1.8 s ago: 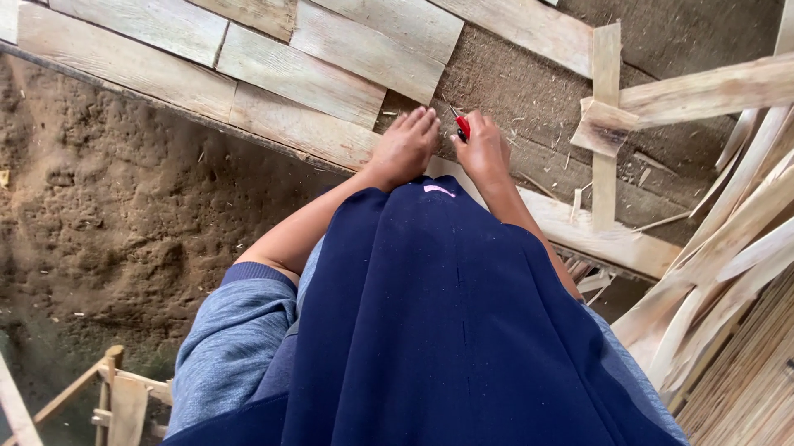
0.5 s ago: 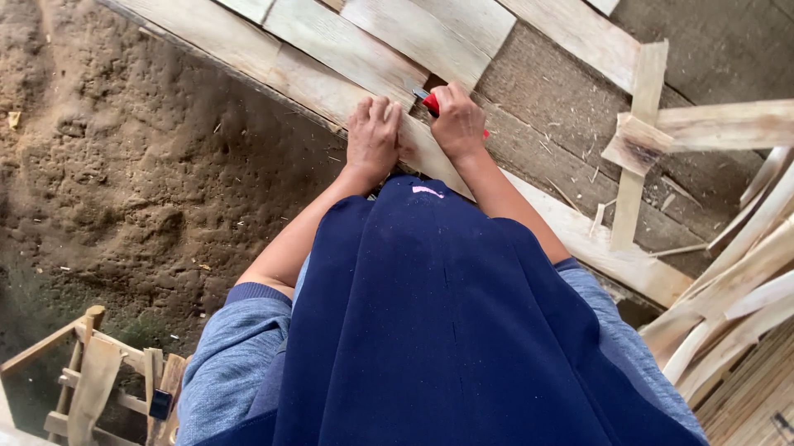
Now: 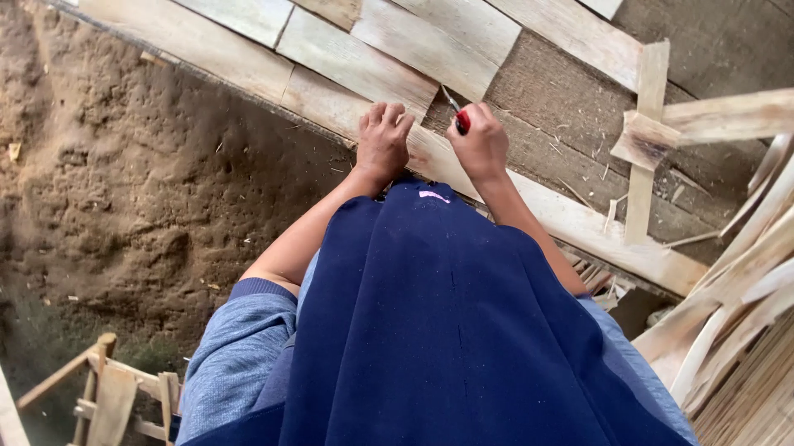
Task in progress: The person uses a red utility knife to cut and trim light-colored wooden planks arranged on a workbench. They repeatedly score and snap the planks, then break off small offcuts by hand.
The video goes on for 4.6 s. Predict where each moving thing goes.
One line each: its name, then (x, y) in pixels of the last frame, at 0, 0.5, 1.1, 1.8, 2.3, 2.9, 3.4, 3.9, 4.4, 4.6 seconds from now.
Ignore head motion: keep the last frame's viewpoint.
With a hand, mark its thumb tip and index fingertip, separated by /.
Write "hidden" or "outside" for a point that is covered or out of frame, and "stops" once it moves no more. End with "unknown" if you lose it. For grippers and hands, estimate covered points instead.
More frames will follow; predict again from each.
red utility knife: (460, 118) (598, 170) (695, 152) (741, 155) (734, 135) (583, 155) (580, 155) (618, 149) (577, 171) (561, 169)
wide wood plank with brown grain: (726, 118) (726, 118) (726, 118) (775, 108) (667, 131) (523, 125) (523, 118) (573, 121) (526, 149) (514, 143)
small square wood offcut: (645, 141) (645, 141) (660, 147) (692, 177) stops
left hand: (399, 135)/(408, 123) (514, 164)/(534, 159) (588, 183)/(606, 169) (612, 181)/(627, 165) (642, 156)/(627, 124) (518, 167)/(512, 153) (517, 162)/(513, 150) (556, 132)/(571, 93) (521, 150)/(550, 119) (497, 163)/(524, 122)
right hand: (453, 124)/(461, 124) (579, 174)/(598, 168) (670, 158)/(684, 156) (743, 132)/(750, 138) (712, 138)/(718, 112) (560, 181)/(580, 130) (553, 178)/(577, 130) (625, 142)/(625, 111) (558, 186)/(575, 148) (541, 188)/(562, 151)

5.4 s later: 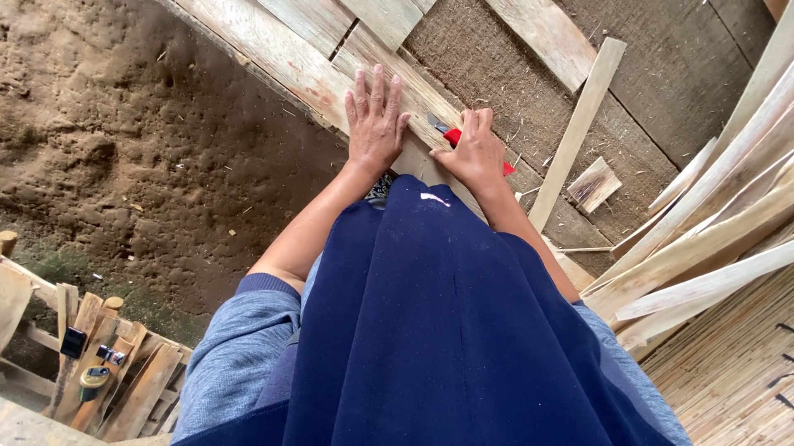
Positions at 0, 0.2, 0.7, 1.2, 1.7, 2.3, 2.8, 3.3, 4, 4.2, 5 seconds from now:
red utility knife: (455, 136) (453, 135) (451, 133) (452, 133) (451, 132) (495, 136) (496, 136) (494, 136) (494, 137) (493, 137) (457, 122)
left hand: (409, 113)/(397, 76) (408, 113)/(396, 77) (406, 111)/(393, 75) (406, 111)/(393, 74) (406, 110)/(393, 74) (414, 115)/(391, 74) (414, 115)/(390, 72) (415, 115)/(390, 73) (413, 113)/(391, 72) (412, 113)/(388, 70) (411, 100)/(366, 47)
right hand: (430, 152)/(464, 117) (428, 150)/(462, 119) (426, 150)/(461, 117) (429, 150)/(460, 120) (424, 149)/(459, 119) (472, 152)/(493, 138) (471, 154)/(492, 143) (472, 152)/(489, 138) (473, 153)/(490, 143) (472, 151)/(489, 142) (442, 133)/(450, 122)

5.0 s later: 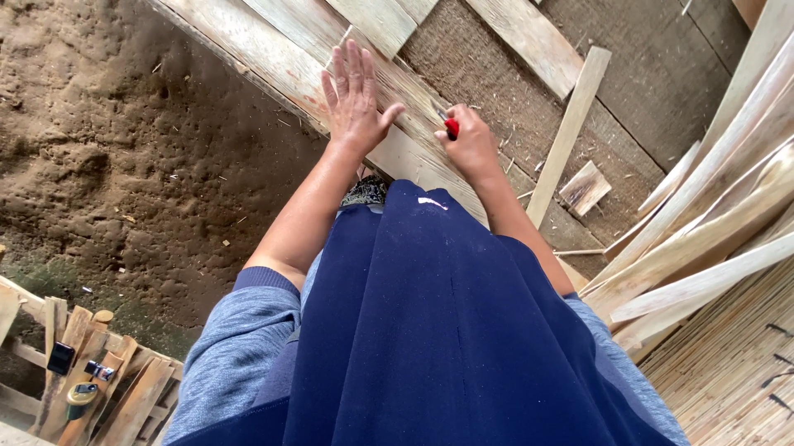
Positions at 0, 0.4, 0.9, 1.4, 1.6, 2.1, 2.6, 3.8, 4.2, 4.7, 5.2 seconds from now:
red utility knife: (452, 126) (436, 121) (435, 117) (438, 118) (442, 111) (398, 44) (394, 44) (405, 33) (408, 39) (399, 43) (404, 51)
wide wood plank with brown grain: (407, 105) (403, 105) (402, 105) (409, 108) (407, 108) (375, 75) (370, 76) (383, 88) (381, 85) stops
left hand: (407, 106)/(364, 54) (408, 111)/(361, 52) (408, 111)/(362, 51) (408, 110)/(364, 56) (378, 82)/(349, 35) (367, 57)/outside (371, 63)/outside (372, 49)/outside (364, 43)/outside stops
right hand: (437, 137)/(445, 126) (422, 133)/(430, 111) (418, 131)/(429, 110) (423, 135)/(433, 117) (427, 127)/(435, 113) (381, 60)/(390, 31) (380, 58)/(385, 29) (366, 39)/(374, 25) (374, 33)/(372, 17) (374, 36)/(376, 27) (374, 42)/(387, 44)

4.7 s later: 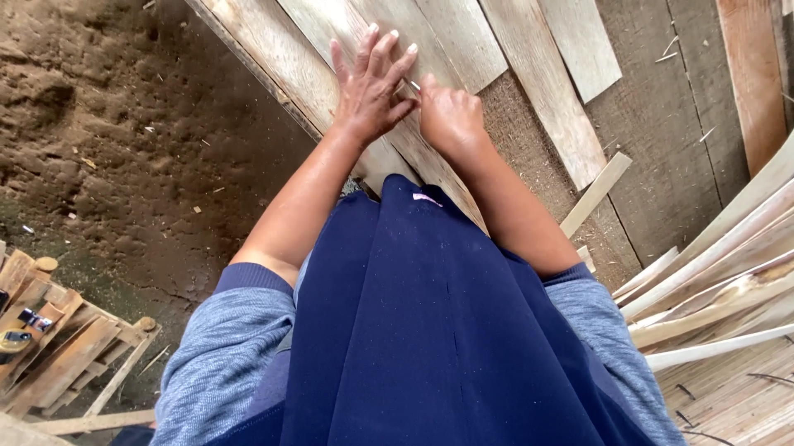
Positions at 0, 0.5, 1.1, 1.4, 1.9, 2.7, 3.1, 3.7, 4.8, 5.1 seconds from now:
red utility knife: (449, 114) (453, 125) (462, 142) (466, 150) (476, 169) (462, 111) (460, 113) (465, 132) (466, 118) (463, 115)
wide wood plank with brown grain: (416, 142) (414, 143) (418, 144) (422, 143) (423, 146) (413, 132) (409, 134) (413, 132) (411, 128) (408, 127)
left hand: (419, 104)/(414, 45) (415, 104)/(413, 47) (421, 103)/(414, 46) (422, 101)/(416, 45) (423, 105)/(416, 50) (401, 67)/(412, 43) (394, 55)/(411, 34) (406, 67)/(413, 0) (413, 68)/(407, 41) (404, 70)/(409, 42)
right hand: (427, 101)/(430, 91) (426, 108)/(437, 112) (448, 139)/(449, 131) (457, 150)/(454, 142) (455, 166)/(468, 165) (424, 98)/(430, 80) (425, 99)/(426, 79) (428, 106)/(441, 112) (433, 103)/(438, 94) (428, 105)/(433, 88)

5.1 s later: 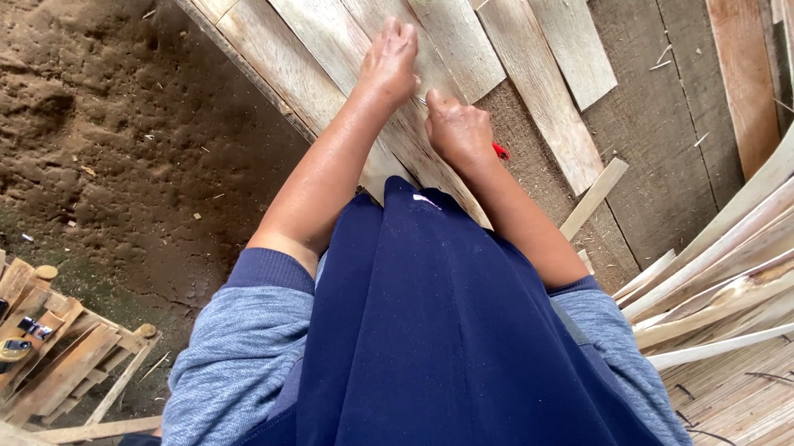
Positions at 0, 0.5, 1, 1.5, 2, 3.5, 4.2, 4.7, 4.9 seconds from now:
red utility knife: (465, 128) (466, 134) (474, 156) (482, 173) (469, 137) (497, 193) (482, 177) stops
wide wood plank with brown grain: (412, 139) (412, 139) (415, 142) (418, 142) (417, 142) (425, 157) stops
left hand: (408, 84)/(412, 58) (410, 79)/(411, 51) (406, 83)/(414, 53) (409, 82)/(414, 56) (418, 80)/(413, 65) (422, 165)/(419, 111) stops
right hand: (431, 118)/(435, 101) (427, 115)/(438, 114) (429, 124)/(447, 137) (462, 157)/(462, 156) (453, 148)/(463, 141) (485, 183)/(473, 177) (469, 164)/(459, 159) stops

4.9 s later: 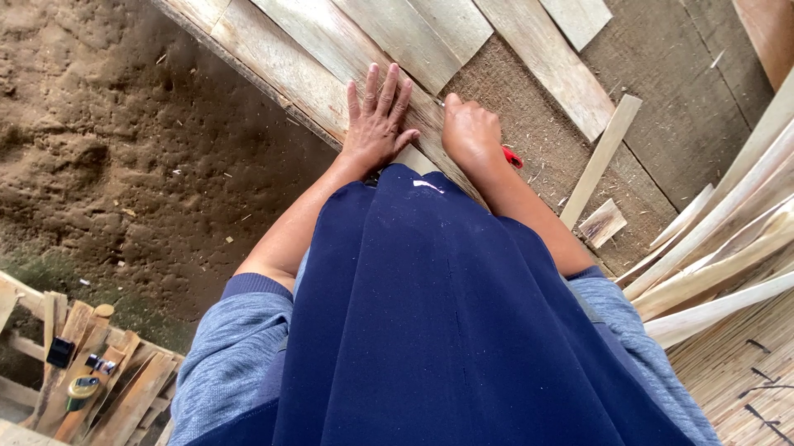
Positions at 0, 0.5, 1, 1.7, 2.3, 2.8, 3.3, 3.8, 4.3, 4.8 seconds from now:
red utility knife: (481, 135) (484, 150) (528, 184) (464, 98) (451, 80) (450, 78) (454, 85) (438, 136) (436, 139) (468, 163)
wide wood plank with brown grain: (424, 126) (444, 143) (439, 137) (439, 137) (439, 137) (439, 137) (439, 137) (443, 142) (443, 141) (449, 146)
left hand: (424, 133)/(410, 80) (434, 131)/(416, 82) (497, 153)/(489, 161) (376, 59)/(363, 12) (391, 36)/outside (390, 34)/outside (391, 32)/outside (388, 102)/(395, 71) (389, 105)/(393, 77) (410, 135)/(431, 97)
right hand: (467, 120)/(455, 122) (489, 162)/(483, 165) (522, 192)/(525, 185) (446, 100)/(460, 72) (431, 82)/(451, 52) (428, 80)/(447, 54) (437, 88)/(455, 59) (417, 141)/(440, 111) (419, 142)/(441, 115) (458, 173)/(475, 142)

